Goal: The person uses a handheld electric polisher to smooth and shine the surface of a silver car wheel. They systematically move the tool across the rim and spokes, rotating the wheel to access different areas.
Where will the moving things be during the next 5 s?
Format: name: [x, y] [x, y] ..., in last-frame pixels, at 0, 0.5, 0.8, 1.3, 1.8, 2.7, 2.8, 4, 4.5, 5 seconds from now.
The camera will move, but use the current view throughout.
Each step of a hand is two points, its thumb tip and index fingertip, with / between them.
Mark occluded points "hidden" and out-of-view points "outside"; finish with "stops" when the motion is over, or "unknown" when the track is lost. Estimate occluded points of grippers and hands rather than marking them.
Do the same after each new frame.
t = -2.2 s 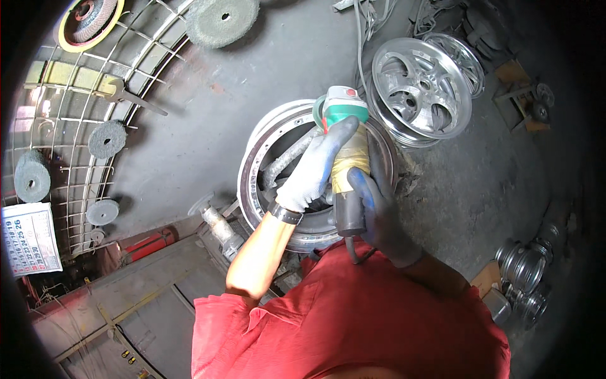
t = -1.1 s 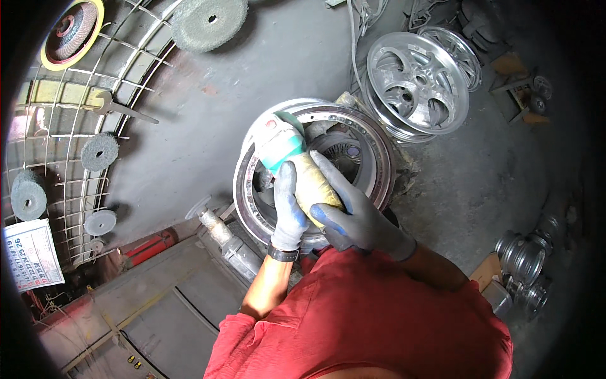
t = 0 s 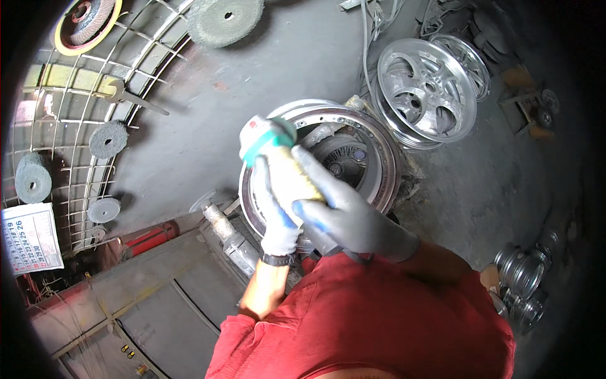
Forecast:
green and white electric polisher with taped handle: [287, 178] [359, 160] [278, 201] [301, 179] [362, 163] [320, 172] [300, 186] [296, 182] [340, 159] [308, 176]
left hand: [257, 160]/[275, 145] [354, 117]/[370, 125] [251, 194]/[263, 175] [278, 166]/[296, 154] [356, 136]/[370, 137] [299, 160]/[317, 155] [280, 177]/[297, 164] [272, 169]/[291, 157] [322, 128]/[339, 127] [279, 161]/[302, 151]
right hand: [302, 205]/[300, 154] [361, 177]/[356, 151] [298, 226]/[286, 179] [316, 208]/[316, 159] [364, 188]/[364, 157] [330, 205]/[330, 156] [322, 214]/[314, 165] [311, 211]/[310, 161] [343, 184]/[351, 139] [323, 206]/[321, 155]

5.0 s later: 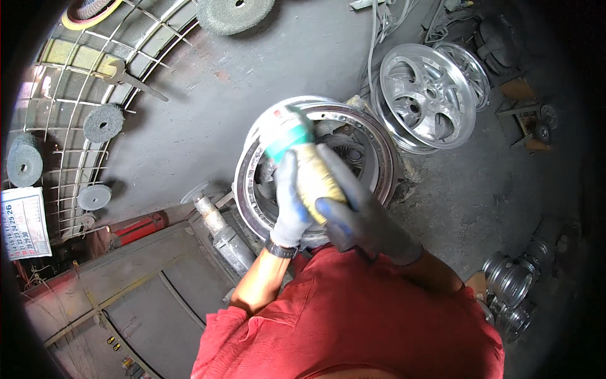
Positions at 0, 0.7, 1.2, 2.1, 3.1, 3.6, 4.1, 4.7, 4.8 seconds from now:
green and white electric polisher with taped handle: [309, 171] [331, 162] [295, 183] [350, 161] [290, 185] [381, 168] [256, 215] [399, 159] [396, 159]
left hand: [279, 154]/[304, 146] [312, 140]/[334, 138] [266, 171]/[290, 159] [338, 141]/[353, 143] [261, 172]/[283, 156] [390, 136]/[395, 144] [224, 199]/[230, 171] [413, 123]/[421, 139] [412, 126]/[419, 144]
right hand: [322, 203]/[324, 151] [340, 193]/[343, 147] [316, 210]/[310, 160] [354, 192]/[358, 150] [308, 212]/[306, 161] [386, 178]/[376, 160] [266, 235]/[258, 187] [418, 164]/[388, 155] [415, 165]/[385, 155]

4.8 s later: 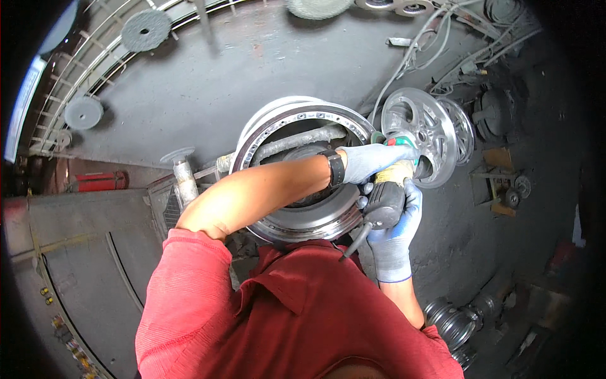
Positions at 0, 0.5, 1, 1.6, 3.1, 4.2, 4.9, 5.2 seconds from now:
green and white electric polisher with taped handle: [394, 172] [265, 189] [385, 162] [274, 192] [331, 160] [359, 172] [357, 171] [332, 164]
left hand: [414, 150]/[414, 167] [237, 176]/[263, 163] [398, 132]/[402, 146] [250, 187]/[277, 175] [330, 152]/[341, 152] [365, 159]/[367, 159] [357, 156]/[362, 159] [326, 151]/[336, 151]
right hand: [412, 179]/[386, 166] [278, 213]/[277, 160] [402, 170]/[379, 158] [292, 223]/[287, 166] [328, 189]/[344, 147] [347, 187]/[367, 162] [352, 188]/[365, 162] [328, 189]/[346, 153]

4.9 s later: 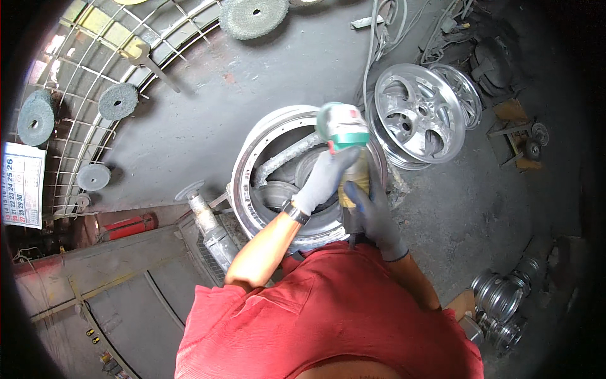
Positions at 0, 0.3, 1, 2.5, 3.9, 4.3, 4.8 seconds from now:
green and white electric polisher with taped handle: [351, 168] [323, 168] [370, 174] [407, 192] [363, 175] [294, 188] [353, 163]
left hand: [349, 152]/[357, 153] [314, 156]/[327, 153] [377, 159]/[379, 161] [249, 164]/[239, 165] [374, 161]/[379, 156] [291, 180]/[299, 165] [360, 145]/[368, 145]
right hand: [346, 187]/[357, 156] [320, 194]/[332, 153] [361, 186]/[371, 163] [397, 212]/[399, 186] [359, 184]/[365, 164] [303, 206]/[302, 157] [357, 170]/[349, 157]

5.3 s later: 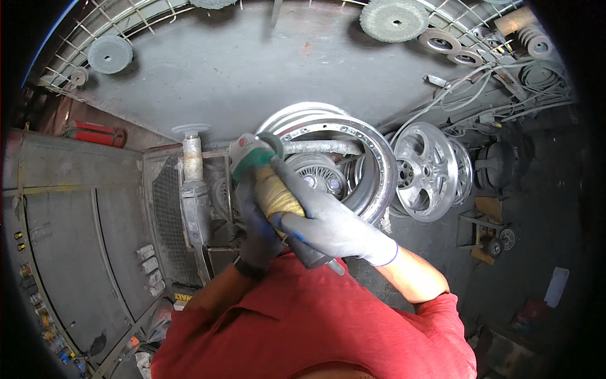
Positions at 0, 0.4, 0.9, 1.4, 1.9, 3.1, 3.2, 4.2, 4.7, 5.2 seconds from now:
green and white electric polisher with taped handle: [276, 196] [398, 164] [297, 167] [415, 176] [412, 176] [395, 186] [357, 173] [371, 184] [359, 179] [360, 184]
left hand: [247, 171]/[273, 154] [399, 121]/[408, 137] [253, 124]/[298, 118] [422, 137]/[429, 158] [419, 137]/[425, 163] [404, 156]/[406, 170] [349, 132]/[362, 140] [379, 160]/[379, 168] [357, 159]/[366, 166] [368, 171]/[370, 176]
right hand: [285, 217]/[287, 160] [412, 160]/[392, 149] [308, 183]/[296, 139] [442, 180]/[411, 172] [438, 181]/[409, 165] [412, 201]/[396, 179] [372, 195]/[370, 159] [376, 202]/[373, 179] [362, 207]/[373, 177] [358, 200]/[358, 181]

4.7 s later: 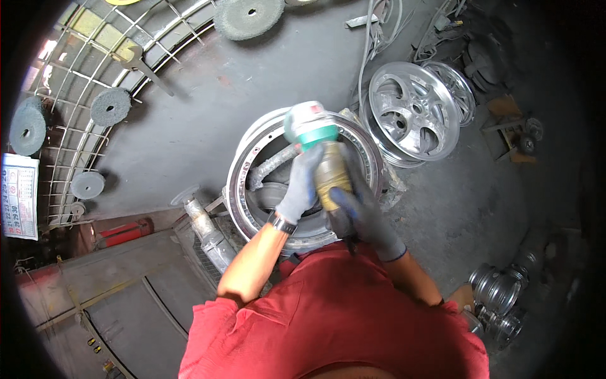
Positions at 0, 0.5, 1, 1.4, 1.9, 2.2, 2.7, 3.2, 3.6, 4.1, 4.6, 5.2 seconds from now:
green and white electric polisher with taped handle: [327, 165] [332, 168] [330, 167] [336, 171] [320, 168] [361, 177] [296, 178] [375, 187] [425, 174] [439, 152] [279, 213] [339, 164]
left hand: [316, 147]/[333, 147] [331, 152]/[342, 154] [327, 159]/[333, 150] [338, 161]/[344, 158] [321, 166]/[322, 151] [366, 167]/[371, 161] [295, 182]/[295, 163] [384, 181]/[383, 179] [241, 159]/[220, 152] [240, 205]/[236, 210] [267, 222]/[279, 198] [341, 148]/[351, 140]
right hand: [335, 192]/[339, 156] [332, 186]/[330, 165] [328, 189]/[339, 155] [331, 189]/[334, 168] [321, 192]/[332, 154] [351, 188]/[356, 175] [303, 203]/[310, 160] [371, 196]/[373, 186] [417, 197]/[421, 174] [435, 188]/[423, 155] [287, 239]/[273, 178] [334, 178]/[341, 144]

